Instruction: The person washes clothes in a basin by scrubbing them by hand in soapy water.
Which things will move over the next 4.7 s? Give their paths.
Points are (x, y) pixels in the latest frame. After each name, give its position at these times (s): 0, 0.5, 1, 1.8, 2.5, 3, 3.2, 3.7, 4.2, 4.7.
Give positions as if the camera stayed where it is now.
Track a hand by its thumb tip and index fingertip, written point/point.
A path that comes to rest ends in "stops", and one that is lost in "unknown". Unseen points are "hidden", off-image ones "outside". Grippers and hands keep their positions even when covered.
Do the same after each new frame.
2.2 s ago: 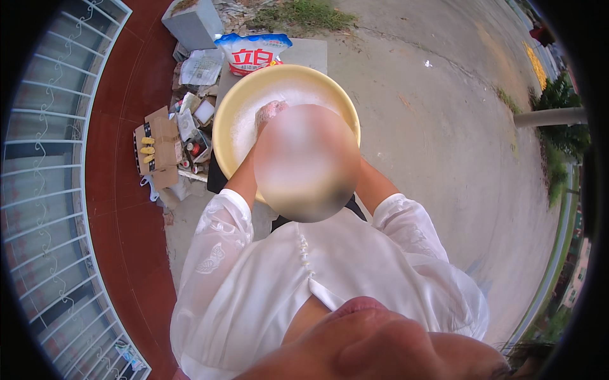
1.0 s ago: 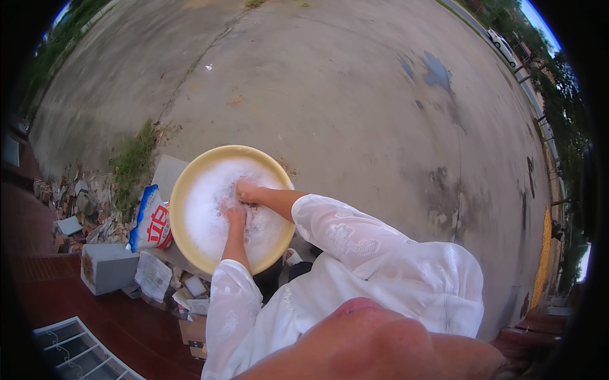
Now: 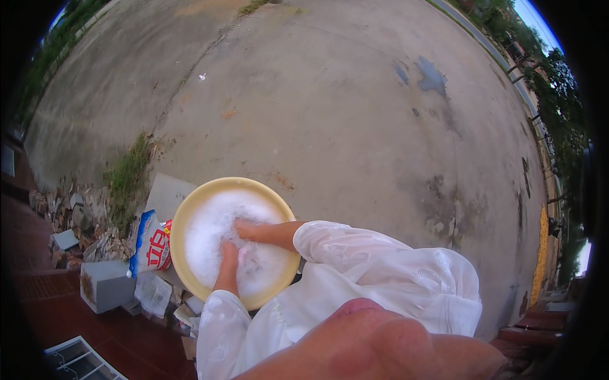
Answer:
bunch of pink and patterned clothes: (245, 249) (252, 224) (262, 223) (254, 220) (258, 230) (262, 251) (242, 240) (235, 218) (234, 228) (248, 238)
left hand: (237, 242)/(231, 237) (239, 207)/(236, 209) (252, 209)/(244, 204) (223, 196)/(227, 194) (252, 229)/(241, 230) (236, 239)/(229, 243) (221, 241)/(209, 244) (229, 223)/(223, 227) (206, 232)/(209, 230) (240, 231)/(232, 233)
right hand: (242, 235)/(238, 233) (242, 203)/(241, 202) (269, 225)/(257, 216) (247, 198)/(250, 198) (267, 233)/(259, 230) (251, 238)/(249, 240) (226, 221)/(232, 221) (239, 215)/(225, 210) (220, 207)/(220, 208) (235, 217)/(218, 213)

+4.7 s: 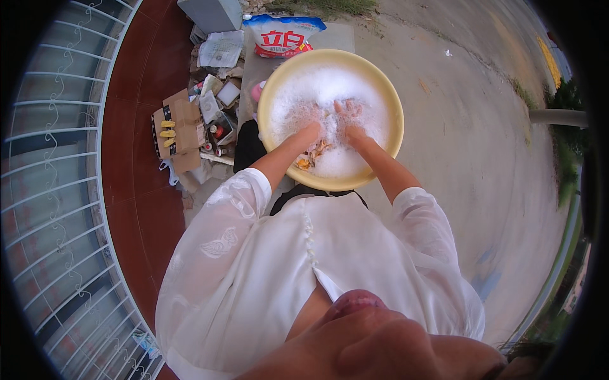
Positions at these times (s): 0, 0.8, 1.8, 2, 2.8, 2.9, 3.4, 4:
bunch of pink and patterned clothes: (319, 141) (319, 171) hidden hidden hidden hidden (301, 68) (273, 124)
left hand: (325, 130)/(319, 122) (289, 155)/(286, 153) (318, 173)/(305, 169) (328, 238)/(313, 234) (252, 199)/(249, 200) (272, 178)/(266, 180) (297, 72)/(292, 79) (269, 130)/(264, 136)
right hand: (340, 123)/(339, 103) (328, 149)/(326, 146) (330, 161)/(321, 151) (335, 224)/(324, 214) (275, 185)/(272, 181) (288, 163)/(285, 161) (293, 63)/(285, 65) (262, 125)/(259, 122)

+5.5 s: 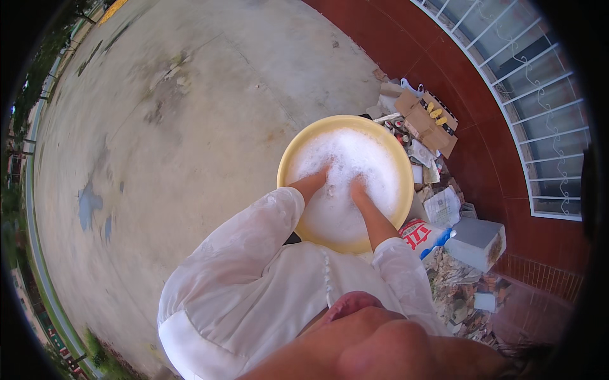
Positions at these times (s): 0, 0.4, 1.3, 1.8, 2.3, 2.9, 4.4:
white garment with small black logo: hidden hidden hidden hidden hidden (433, 240) outside
bunch of pink and patterned clothes: (339, 180) (336, 315) hidden hidden hidden (406, 230) (317, 235)
left hand: (336, 169)/(332, 166) (328, 306)/(325, 298) (370, 168)/(366, 163) (370, 268)/(371, 259) (394, 163)/(392, 158) (405, 213)/(398, 205) outside
right hand: (350, 179)/(356, 179) (355, 310)/(360, 304) (374, 169)/(374, 169) (385, 273)/(389, 268) (393, 164)/(394, 162) (450, 230)/(454, 225) outside

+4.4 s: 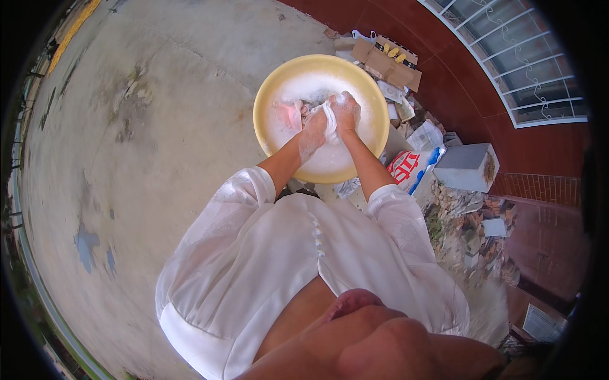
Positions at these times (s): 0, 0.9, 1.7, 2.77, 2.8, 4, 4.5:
white garment with small black logo: (328, 117) (391, 75) (447, 127) (384, 127) (381, 130) (435, 177) (428, 185)
left hand: (333, 104)/(339, 107) (377, 72)/(366, 70) (425, 97)/(420, 99) (385, 124)/(388, 117) (383, 126)/(386, 119) (406, 161)/(415, 163) (433, 175)/(431, 158)
right hand: (325, 100)/(331, 103) (416, 68)/(409, 69) (476, 125)/(471, 122) (396, 136)/(390, 129) (392, 148)/(386, 141) (469, 159)/(462, 153) (446, 173)/(445, 165)

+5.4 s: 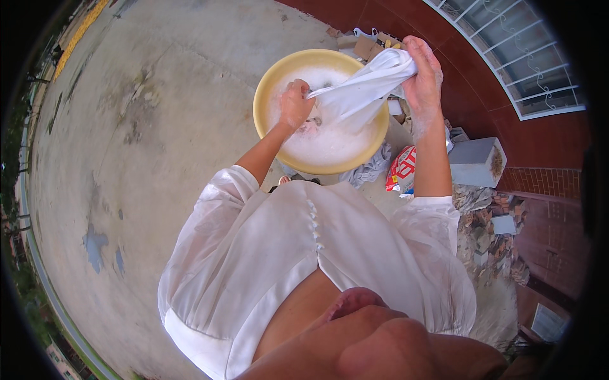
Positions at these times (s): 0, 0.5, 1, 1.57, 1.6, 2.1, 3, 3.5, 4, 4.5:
white garment with small black logo: (360, 91) (407, 143) (382, 151) (380, 129) (379, 130) (345, 158) (291, 73) (279, 1) outside (251, 3)
left hand: (312, 97)/(311, 91) (367, 128)/(361, 124) (347, 129)/(349, 120) (342, 151)/(336, 150) (342, 151)/(335, 151) (321, 139)/(318, 140) (256, 56)/(256, 52) outside outside outside/(259, 2)
right hand: (415, 45)/(408, 39) (459, 104)/(455, 94) (414, 160)/(418, 148) (424, 105)/(423, 99) (423, 105)/(421, 100) (382, 143)/(386, 136) (327, 80)/(330, 72) outside outside outside

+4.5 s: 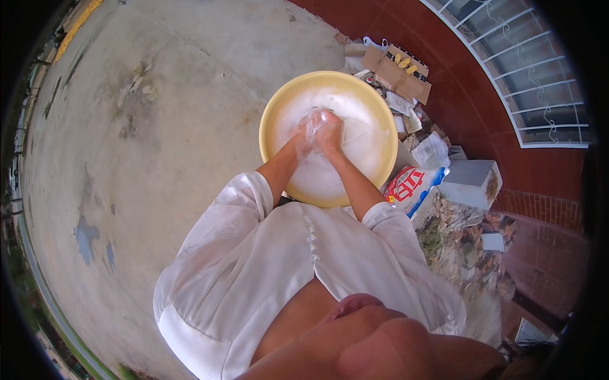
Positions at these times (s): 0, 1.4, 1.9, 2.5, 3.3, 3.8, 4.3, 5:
white garment with small black logo: (316, 125) (338, 93) (318, 125) (363, 208) (319, 186) (306, 78) (314, 82) (350, 145)
left hand: (320, 114)/(326, 115) (337, 91)/(324, 84) (305, 110)/(305, 108) (362, 191)/(362, 191) (312, 163)/(318, 162) (298, 69)/(290, 66) (307, 79)/(302, 71) (342, 132)/(347, 135)
right hand: (316, 114)/(320, 117) (343, 88)/(347, 81) (327, 111)/(329, 106) (370, 188)/(370, 193) (319, 163)/(323, 164) (311, 67)/(317, 66) (322, 75)/(324, 73) (356, 124)/(359, 124)

